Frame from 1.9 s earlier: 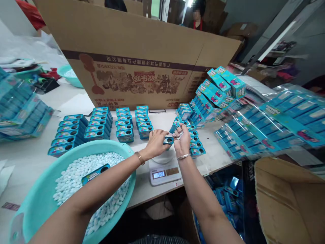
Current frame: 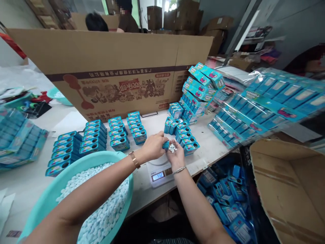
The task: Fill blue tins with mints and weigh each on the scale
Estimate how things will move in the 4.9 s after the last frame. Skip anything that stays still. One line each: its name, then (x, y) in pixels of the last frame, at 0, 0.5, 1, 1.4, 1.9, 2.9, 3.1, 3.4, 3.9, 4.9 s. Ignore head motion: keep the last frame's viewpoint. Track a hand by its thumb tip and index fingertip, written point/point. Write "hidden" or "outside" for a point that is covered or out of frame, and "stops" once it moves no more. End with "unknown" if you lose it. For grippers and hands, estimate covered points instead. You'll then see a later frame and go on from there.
blue mint tin: (166, 144) (164, 144) (161, 145) (158, 148) (158, 148) (162, 145) (162, 144) (162, 144) stops
handful of white mints: (173, 147) (171, 147) (180, 147) (188, 146) (185, 142) (168, 136) (168, 135) (167, 138) (179, 134) hidden
left hand: (162, 147)/(166, 146) (162, 148)/(167, 145) (161, 148)/(160, 141) (160, 154)/(150, 133) (148, 153)/(141, 136) (164, 148)/(163, 141) (164, 148)/(163, 141) (165, 148)/(163, 141) (163, 151)/(159, 137) (162, 151)/(159, 137)

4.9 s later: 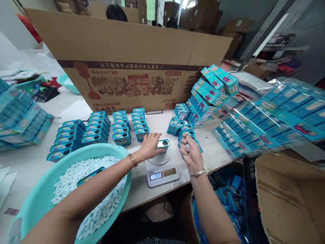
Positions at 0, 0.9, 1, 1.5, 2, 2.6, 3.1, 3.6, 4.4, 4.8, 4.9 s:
blue mint tin: (162, 145) (163, 145) (163, 144) (164, 119) (168, 124) stops
blue mint tin: (142, 134) (142, 134) (142, 134) (142, 134) (142, 134) (143, 134) (146, 134) (164, 149) (159, 144) stops
blue mint tin: (141, 126) (141, 126) (141, 126) (141, 126) hidden hidden (141, 128) (161, 144) (126, 170) (99, 190) (99, 190)
handful of white mints: hidden hidden hidden hidden hidden hidden hidden hidden (188, 140) (176, 135) (176, 133)
left hand: (164, 150)/(163, 136) (164, 150)/(162, 143) (164, 150)/(162, 143) (164, 123)/(162, 119) (156, 128)/(152, 115) (140, 134)/(143, 129) (144, 138)/(145, 132) (162, 153)/(162, 147) unknown

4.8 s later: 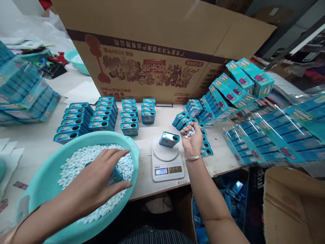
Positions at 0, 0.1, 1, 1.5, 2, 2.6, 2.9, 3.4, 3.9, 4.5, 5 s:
blue mint tin: (169, 140) (169, 140) (172, 140) (168, 143) (168, 143) (167, 141) (168, 141) (168, 141) (172, 125) stops
blue mint tin: (115, 176) (115, 176) (115, 176) (115, 176) (115, 176) (115, 176) (115, 176) (115, 176) (102, 179) (62, 187) (55, 166)
blue mint tin: (99, 169) (99, 169) (99, 169) (99, 169) (99, 169) (99, 169) (99, 169) (99, 169) (99, 165) (64, 171) (66, 140)
left hand: (130, 178)/(133, 152) (144, 168)/(146, 142) (174, 144)/(175, 134) (120, 142)/(118, 125) (93, 174)/(92, 152) (90, 174)/(87, 157) (88, 176)/(86, 158) (82, 178)/(80, 162) (105, 182)/(92, 155) (80, 183)/(68, 163) (81, 156)/(74, 131)
right hand: (195, 121)/(193, 126) (194, 120)/(192, 125) (193, 120)/(190, 125) (215, 146)/(217, 148) unknown

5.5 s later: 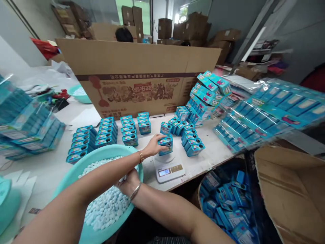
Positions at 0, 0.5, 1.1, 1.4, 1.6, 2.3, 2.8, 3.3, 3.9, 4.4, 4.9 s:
blue mint tin: (166, 147) (148, 143) (94, 172) (114, 168) (122, 156) (122, 156) (122, 156) hidden hidden hidden hidden
blue mint tin: (165, 140) (165, 142) (165, 142) (165, 142) (165, 142) (170, 138) (165, 140) (165, 142) (166, 142) (178, 134) (165, 142)
handful of white mints: hidden (120, 176) (145, 153) (181, 132) (179, 128) (175, 129) (196, 128) (203, 141) (191, 140) (187, 142) (190, 143)
left hand: (167, 148)/(167, 137) (150, 149)/(148, 135) (101, 171)/(92, 164) (118, 174)/(113, 159) (137, 160)/(130, 142) (171, 142)/(171, 136) (166, 141)/(162, 127) (160, 139)/(158, 127) (170, 137)/(173, 137) (183, 135)/(184, 130) (164, 148)/(161, 132)

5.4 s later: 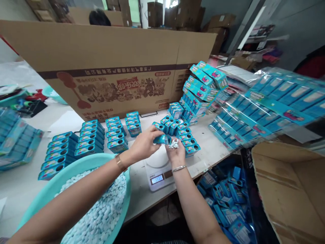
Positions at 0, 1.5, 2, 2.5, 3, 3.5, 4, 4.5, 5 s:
blue mint tin: (162, 140) (157, 143) (157, 147) (157, 147) (157, 147) (160, 145) (161, 144) (161, 144) (158, 146)
handful of white mints: (174, 144) hidden (189, 145) (193, 145) (190, 144) (173, 132) (170, 131) (165, 131) (184, 132)
left hand: (159, 145)/(165, 138) (157, 146)/(156, 138) (158, 154)/(140, 123) (158, 152)/(143, 122) (162, 153)/(154, 126) (164, 149)/(160, 134) (164, 150)/(162, 137) (165, 150)/(161, 137) (161, 149)/(157, 134)

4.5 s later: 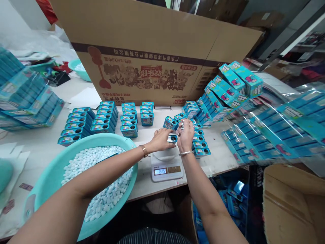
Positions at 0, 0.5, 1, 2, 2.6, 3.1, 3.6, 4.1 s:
blue mint tin: (172, 139) (170, 140) (170, 140) hidden (172, 139) (171, 124) (167, 126) (167, 126)
handful of white mints: (181, 127) (200, 133) (211, 146) hidden (200, 142) (202, 146) (201, 145) (200, 146)
left hand: (175, 146)/(173, 133) (172, 144)/(170, 128) (172, 146)/(171, 129) (186, 138)/(184, 140) (175, 142)/(175, 135) (165, 126)/(169, 125) (152, 121)/(151, 103) (146, 125)/(148, 117)
right hand: (187, 117)/(183, 122) (203, 124)/(202, 128) (213, 138)/(214, 142) unknown

